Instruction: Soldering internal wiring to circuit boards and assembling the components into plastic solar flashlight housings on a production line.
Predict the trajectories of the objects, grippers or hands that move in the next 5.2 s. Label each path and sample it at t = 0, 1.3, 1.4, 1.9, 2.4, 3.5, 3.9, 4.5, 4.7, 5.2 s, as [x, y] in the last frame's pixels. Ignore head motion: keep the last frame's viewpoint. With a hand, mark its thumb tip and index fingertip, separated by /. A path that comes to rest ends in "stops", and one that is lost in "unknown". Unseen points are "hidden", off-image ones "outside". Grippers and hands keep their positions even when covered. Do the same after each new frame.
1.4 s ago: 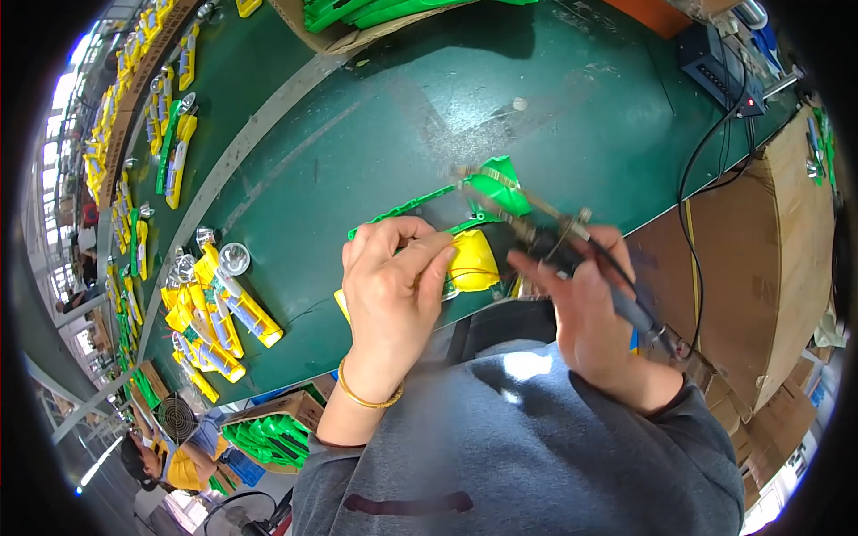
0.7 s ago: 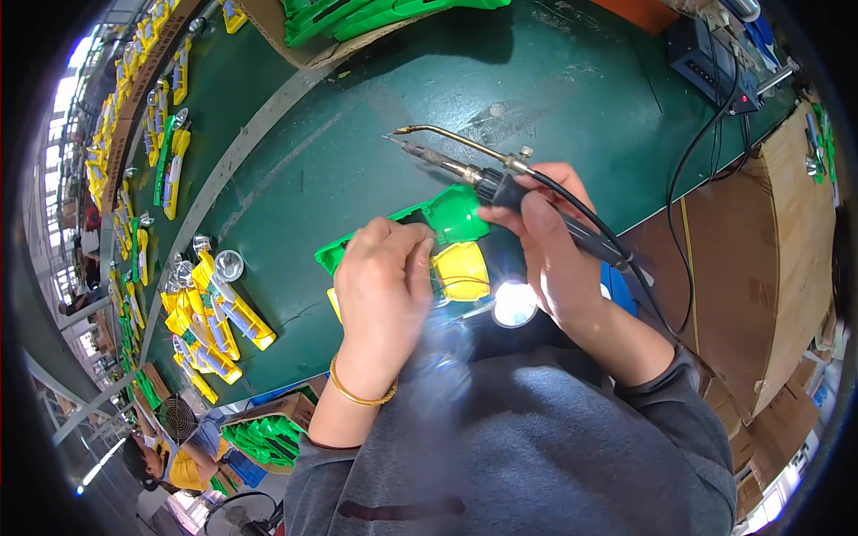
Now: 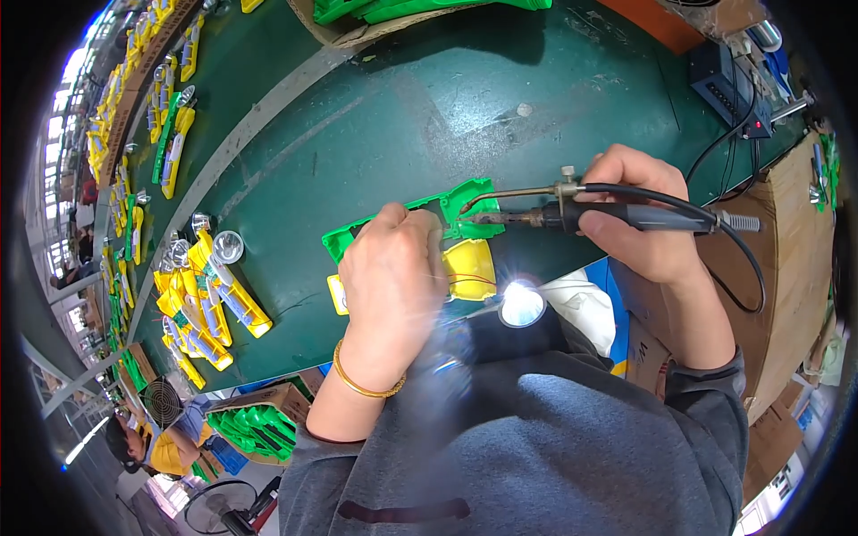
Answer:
soldering iron with solder feed tube: [570, 217] [530, 171] [525, 172] [570, 144] [486, 181] [556, 207] [597, 168] [647, 136] [643, 145] [657, 141]
green flashlight housing half with solar panel: [422, 217] [424, 212] [425, 212] [427, 210] [423, 224] [417, 253] [207, 124] [192, 101] stops
yellow flashlight half with circuit board and reflector: [449, 273] [449, 273] [449, 273] [449, 273] [449, 273] [449, 273] [249, 131] [199, 111] stops
yellow flashlight half with circuit board and reflector: hidden hidden hidden hidden hidden [225, 1] [225, 1] [225, 1] outside outside
left hand: [426, 235]/[429, 234] [429, 227]/[423, 233] [429, 226]/[423, 232] [430, 229]/[423, 233] [430, 228]/[425, 226] [417, 329]/[402, 281] [228, 187]/[203, 135] [232, 8]/[197, 20] [255, 3]/[221, 13] outside
right hand: [589, 219]/[596, 199] [534, 183]/[543, 164] [529, 187]/[540, 167] [575, 138]/[583, 138] [521, 192]/[502, 169] [580, 224]/[569, 188] [648, 203]/[616, 156] [671, 147]/[657, 130] [663, 151]/[654, 143] [680, 155]/[665, 131]

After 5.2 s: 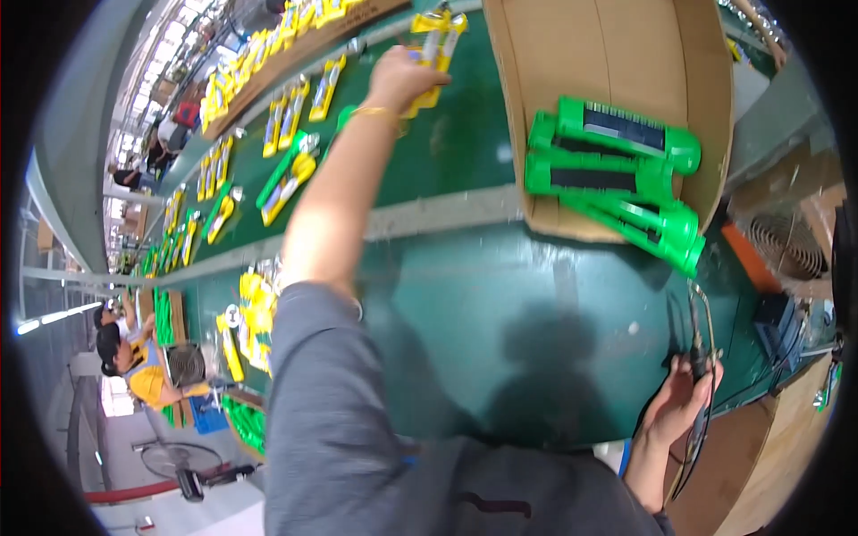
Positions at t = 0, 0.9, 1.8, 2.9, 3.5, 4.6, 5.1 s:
soldering iron with solder feed tube: [700, 364] [586, 410] [600, 403] [598, 453] [596, 417] [647, 430] [636, 435]
yellow flashlight half with circuit board and reflector: [425, 56] [535, 402] [542, 398] [541, 390] [549, 396] stops
yellow flashlight half with circuit board and reflector: [444, 54] [393, 312] stops
left hand: [442, 80]/[413, 63] [514, 419]/[525, 384] [540, 410]/[544, 409] [540, 409]/[544, 407] [541, 410]/[544, 405] [544, 414]/[553, 407] [547, 413]/[550, 411]
right hand: [710, 381]/[709, 356] [603, 425]/[600, 404] [616, 416]/[615, 395] [594, 463]/[613, 453] [605, 431]/[607, 407] [661, 446]/[659, 424] [647, 451]/[648, 429]

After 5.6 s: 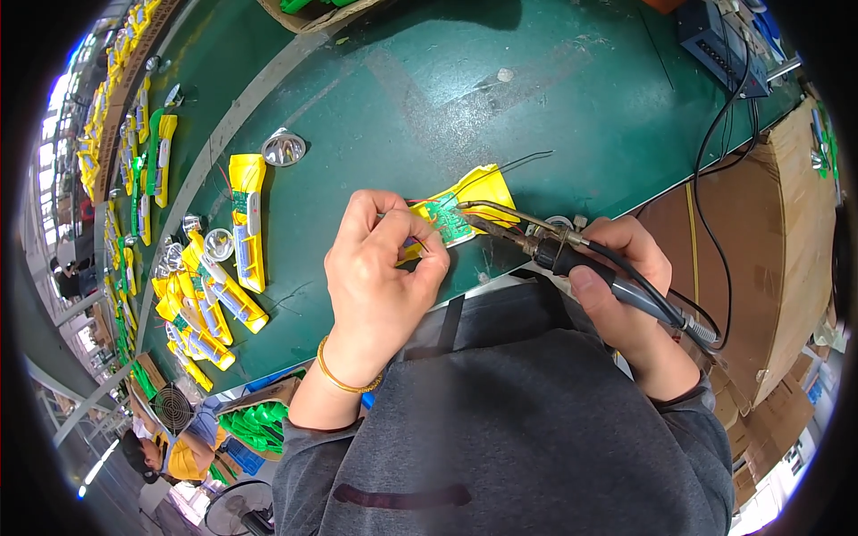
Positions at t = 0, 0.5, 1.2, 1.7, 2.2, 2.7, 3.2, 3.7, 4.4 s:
soldering iron with solder feed tube: [559, 257] [552, 260] [575, 231] [563, 261] [564, 262] [584, 245] [493, 164] [499, 160] [634, 196]
yellow flashlight half with circuit board and reflector: [438, 218] [439, 217] [443, 216] [449, 214] [451, 213] [457, 212] [468, 215] [463, 205] [480, 202]
left hand: [424, 242]/[423, 239] [428, 238]/[424, 237] [429, 232]/[423, 230] [435, 235]/[431, 229] [438, 233]/[434, 227] [440, 230]/[435, 228] [437, 234]/[435, 225] [457, 242]/[466, 224] [469, 231]/[472, 222]
right hand: [570, 275]/[585, 247] [563, 277]/[579, 257] [584, 240]/[592, 221] [573, 281]/[591, 258] [574, 283]/[589, 261] [594, 259]/[608, 238] [523, 175]/[508, 156] [532, 167]/[516, 148] [657, 211]/[656, 183]

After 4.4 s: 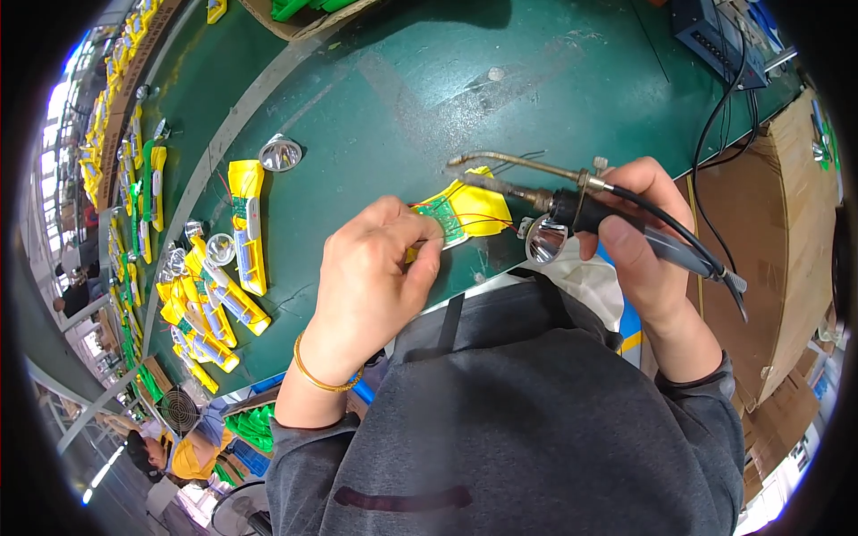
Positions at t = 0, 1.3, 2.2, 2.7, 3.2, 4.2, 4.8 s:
soldering iron with solder feed tube: [576, 210] [593, 199] [692, 140] [671, 142] [479, 80] [501, 173] [501, 170]
yellow flashlight half with circuit board and reflector: [434, 221] [443, 207] [457, 245] stops
green flashlight housing half with solar panel: hidden hidden [405, 67] [400, 144] [420, 142] [453, 177] [455, 176]
left hand: [428, 245]/[429, 238] [430, 224]/[430, 222] [356, 107]/[353, 89] [517, 168]/[528, 148] [376, 189]/[370, 177] [386, 209]/[384, 205] [390, 207]/[389, 205]
right hand: [598, 225]/[602, 195] [616, 201]/[624, 184] [718, 143]/[698, 129] [703, 143]/[677, 129] [508, 71]/[497, 77] [514, 178]/[524, 157] [513, 184]/[529, 161]

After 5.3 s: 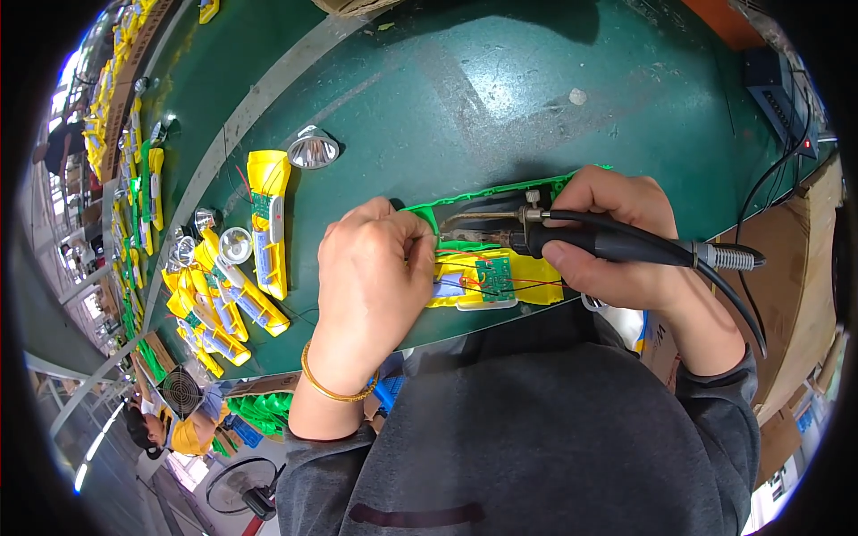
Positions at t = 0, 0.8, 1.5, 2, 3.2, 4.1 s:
soldering iron with solder feed tube: [539, 237] [543, 234] [594, 207] [638, 207] [665, 174] [725, 196]
green flashlight housing half with solar panel: [488, 214] [491, 213] [503, 211] [503, 211] [537, 198] [546, 193]
left hand: [422, 239]/[418, 243] [422, 242]/[421, 243] [424, 240]/[422, 239] [427, 246]/[431, 234] [583, 235]/[585, 229] [579, 226]/[583, 224]
right hand: [550, 255]/[570, 230] [553, 246]/[574, 225] [603, 219]/[617, 195] [650, 225]/[660, 198] [685, 177]/[677, 171] [737, 207]/[741, 187]

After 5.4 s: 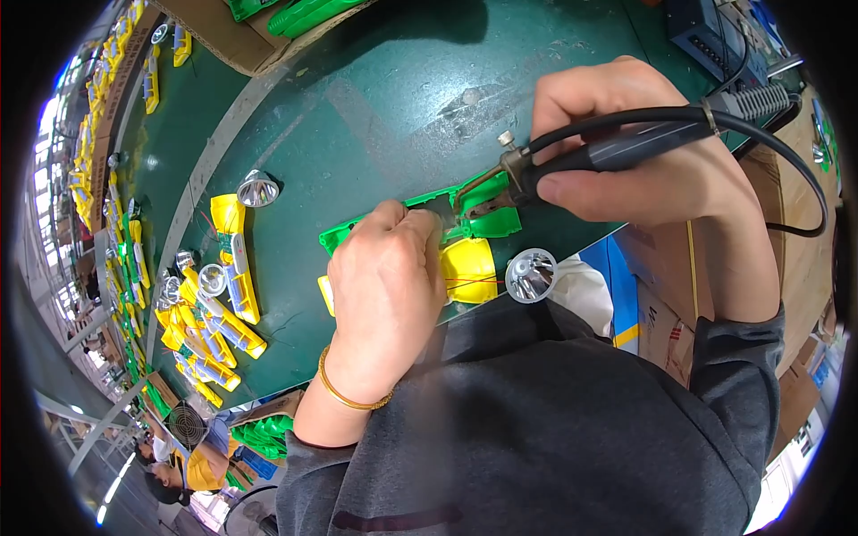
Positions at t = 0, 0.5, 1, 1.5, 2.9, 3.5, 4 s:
soldering iron with solder feed tube: [534, 177] [531, 177] [551, 153] [607, 141] [580, 145] [590, 137] [605, 69]
green flashlight housing half with solar panel: [426, 214] [430, 211] [433, 207] [438, 202] [447, 186] [452, 182] [453, 175]
left hand: [422, 239]/[423, 242] [430, 233]/[431, 237] [434, 230]/[435, 233] [442, 229]/[447, 225] [456, 208]/[459, 202] [462, 201]/[465, 201] [464, 193]/[466, 190]
right hand: [556, 200]/[567, 168] [544, 196]/[550, 165] [572, 168]/[578, 137] [631, 130]/[631, 129] [589, 162]/[599, 144] [595, 157]/[607, 126] [634, 65]/[611, 69]

